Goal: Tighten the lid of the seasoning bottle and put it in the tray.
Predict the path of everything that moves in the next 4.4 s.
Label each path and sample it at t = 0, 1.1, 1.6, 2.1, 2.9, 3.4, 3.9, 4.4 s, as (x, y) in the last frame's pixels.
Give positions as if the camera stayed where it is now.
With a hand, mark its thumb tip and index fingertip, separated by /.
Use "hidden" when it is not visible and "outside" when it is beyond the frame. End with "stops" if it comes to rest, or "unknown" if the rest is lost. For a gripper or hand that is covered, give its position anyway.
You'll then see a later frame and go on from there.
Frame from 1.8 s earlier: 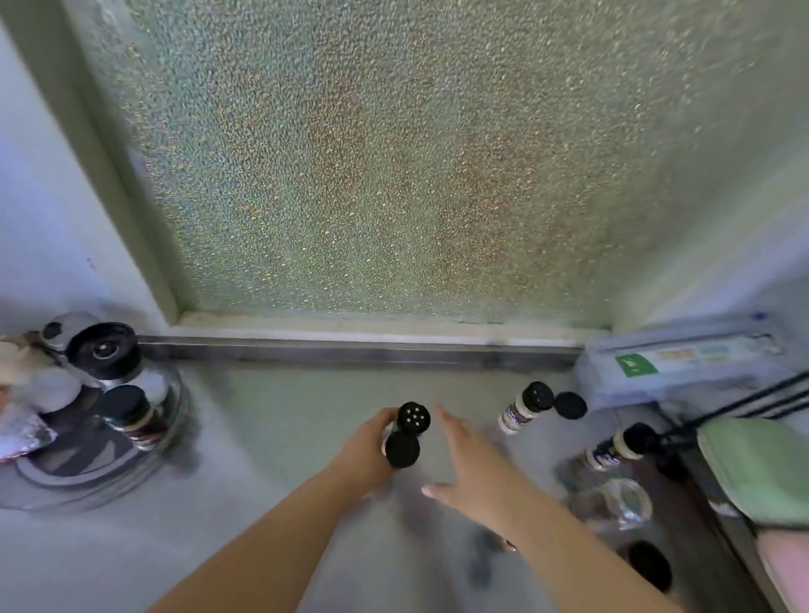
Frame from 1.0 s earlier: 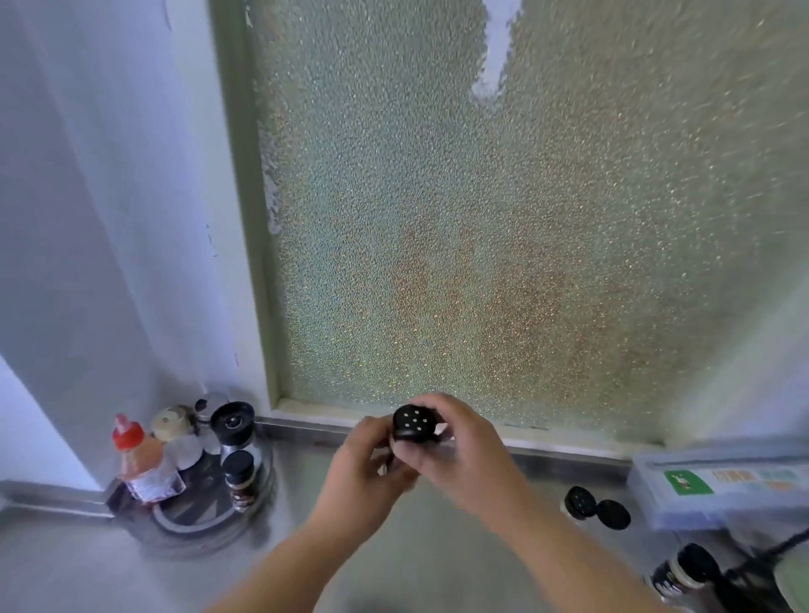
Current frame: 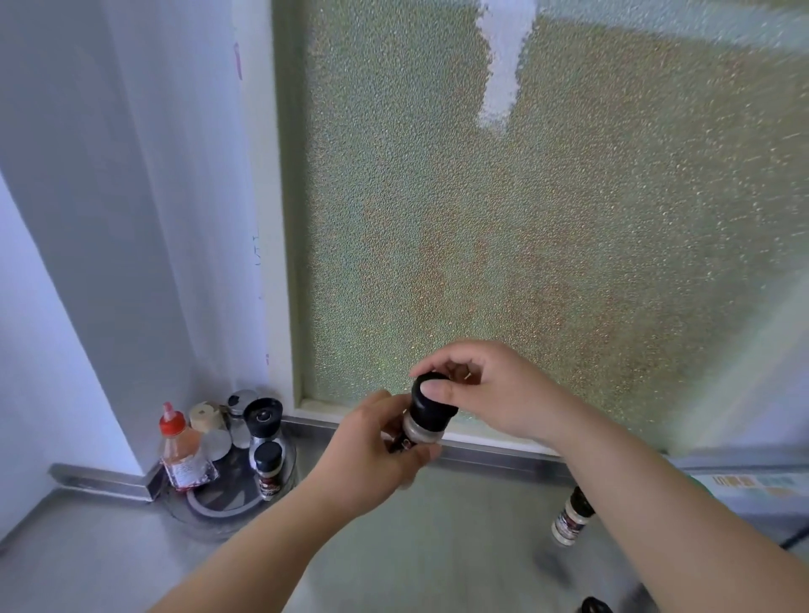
white spice shaker with black flip cap: (422, 418) (407, 417) (405, 422) (381, 434) (197, 473) (175, 484) (183, 484) (183, 484)
left hand: (437, 442)/(432, 427) (425, 438)/(420, 414) (423, 443)/(415, 420) (397, 462)/(394, 449) (181, 508)/(173, 477) (94, 540)/(91, 516) (275, 460)/(282, 437) outside/(561, 568)
right hand: (417, 386)/(407, 376) (429, 424)/(378, 374) (401, 407)/(392, 385) (377, 438)/(373, 417) (186, 476)/(187, 450) (173, 479)/(160, 452) (313, 471)/(313, 431) (644, 598)/(616, 553)

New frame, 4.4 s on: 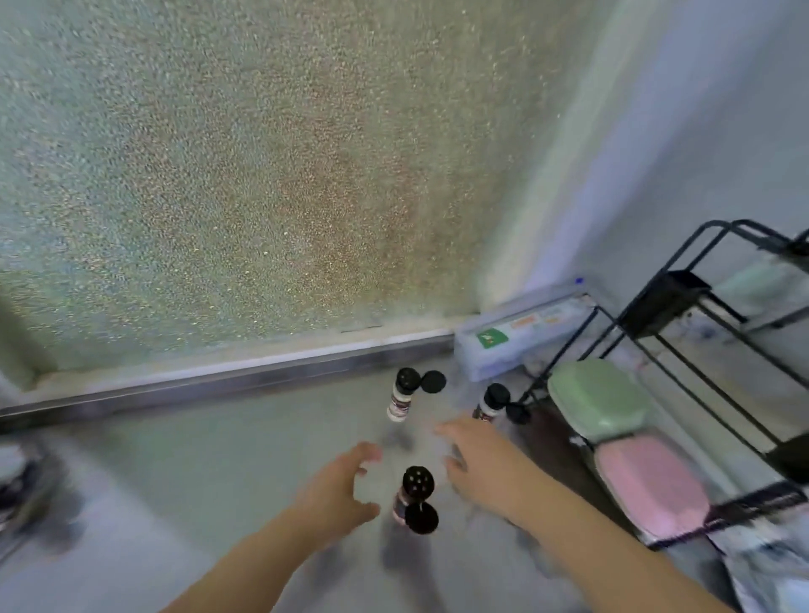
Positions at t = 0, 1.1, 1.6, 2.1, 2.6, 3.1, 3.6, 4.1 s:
reddish-brown spice shaker with black flip cap: (411, 498) (228, 420) outside outside outside outside outside outside
left hand: (375, 503)/(383, 454) (258, 443)/(254, 418) (98, 443)/(67, 406) (18, 468)/outside outside outside outside outside
right hand: (447, 454)/(426, 423) (172, 378)/(226, 387) outside/(61, 381) outside outside outside outside outside

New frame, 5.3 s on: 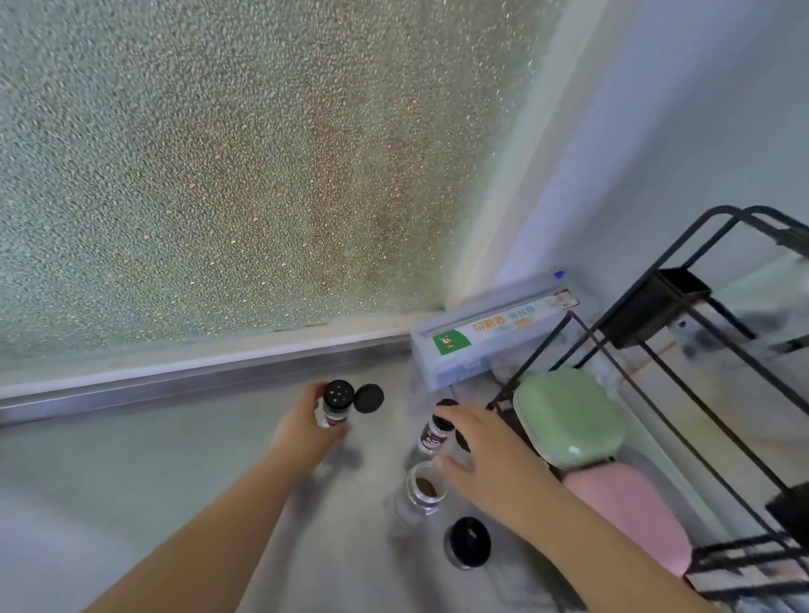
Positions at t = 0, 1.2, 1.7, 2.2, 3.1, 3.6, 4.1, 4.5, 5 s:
pale spice shaker with black flip cap: (335, 406) outside hidden hidden hidden hidden hidden outside outside
left hand: (349, 430)/(331, 393) outside outside outside outside outside outside outside outside
right hand: (433, 447)/(427, 396) outside outside unknown

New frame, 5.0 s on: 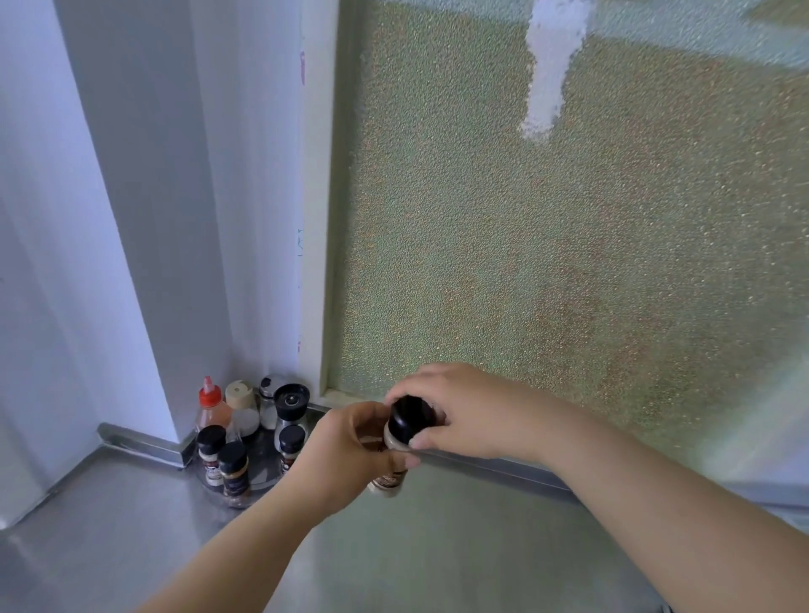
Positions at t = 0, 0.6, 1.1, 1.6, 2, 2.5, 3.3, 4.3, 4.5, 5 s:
pale spice shaker with black flip cap: (399, 440) (321, 484) (255, 451) (259, 462) stops
beige spice shaker with black flip cap: hidden hidden hidden hidden (694, 603) (694, 603) (679, 559) (359, 435) (355, 450) (347, 437)
left hand: (415, 467)/(409, 426) (331, 521)/(323, 475) (203, 478)/(198, 449) (218, 462)/(219, 436) (429, 499)/(428, 459) outside (614, 576)/(613, 538) (365, 467)/(376, 416) (366, 475)/(377, 418) (359, 456)/(365, 400)
right hand: (406, 440)/(377, 403) (320, 502)/(300, 456) (255, 449)/(254, 422) (264, 458)/(262, 415) (479, 521)/(479, 480) outside (675, 555)/(684, 549) (366, 419)/(369, 397) (332, 405)/(346, 413) (321, 382)/(328, 401)

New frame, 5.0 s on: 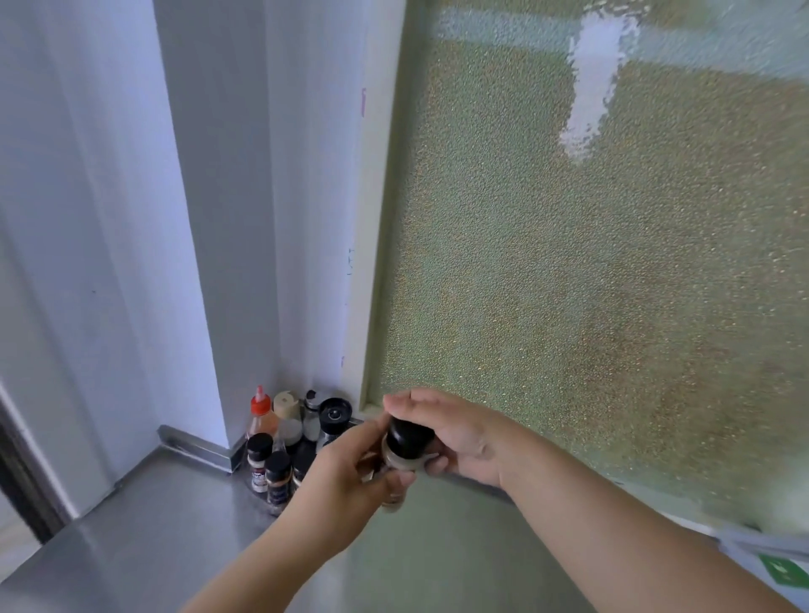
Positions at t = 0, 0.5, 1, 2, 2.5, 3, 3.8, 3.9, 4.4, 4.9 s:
beige spice shaker with black flip cap: (403, 456) (410, 445) (406, 461) (367, 448) (308, 396) (287, 437) (292, 443) stops
left hand: (412, 476)/(419, 420) (417, 469)/(420, 449) (416, 481)/(414, 463) (374, 476)/(377, 452) (295, 428)/(279, 384) (246, 437)/(251, 411) (509, 518)/(520, 485) (588, 583)/(603, 549) outside outside
right hand: (378, 401)/(383, 419) (388, 429)/(423, 418) (377, 436)/(443, 438) (364, 458)/(359, 424) (306, 396)/(304, 368) (286, 443)/(279, 419) (562, 541)/(557, 504) outside/(656, 573) outside outside

